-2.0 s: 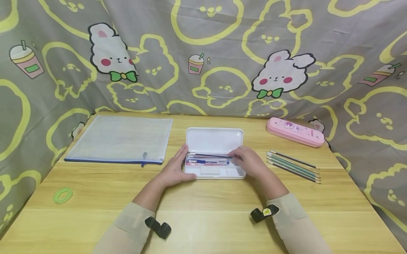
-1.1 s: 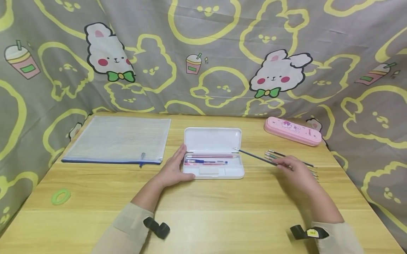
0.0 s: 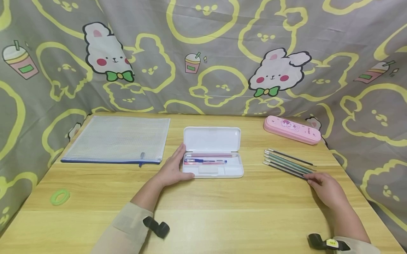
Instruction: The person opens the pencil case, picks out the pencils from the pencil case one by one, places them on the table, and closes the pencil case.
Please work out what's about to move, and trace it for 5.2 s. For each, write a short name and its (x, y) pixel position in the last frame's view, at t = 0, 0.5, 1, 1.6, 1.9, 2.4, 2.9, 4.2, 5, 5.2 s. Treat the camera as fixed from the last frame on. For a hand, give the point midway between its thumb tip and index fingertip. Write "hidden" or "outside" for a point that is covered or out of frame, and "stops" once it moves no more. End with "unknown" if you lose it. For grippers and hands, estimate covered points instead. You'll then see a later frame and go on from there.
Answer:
red striped pencil: (211, 155) (211, 155) (211, 155) (211, 155) (211, 155) (211, 155) (212, 156) (225, 152) (273, 162) (281, 167)
right hand: (309, 180) (309, 180) (292, 172) (248, 156) (233, 158) (228, 158) (227, 158) (242, 157) (293, 172) (300, 177)

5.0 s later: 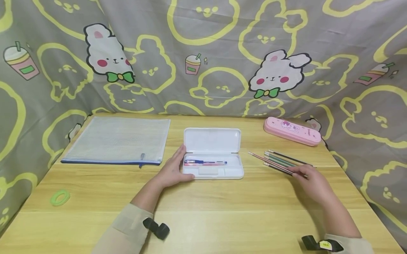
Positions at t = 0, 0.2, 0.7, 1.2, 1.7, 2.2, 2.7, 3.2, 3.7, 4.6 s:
red striped pencil: (273, 164) (281, 168) (286, 174) stops
right hand: (293, 173) (300, 178) (305, 184) (305, 185) (301, 179) (269, 154) (242, 132) (240, 131) (244, 144) (242, 171)

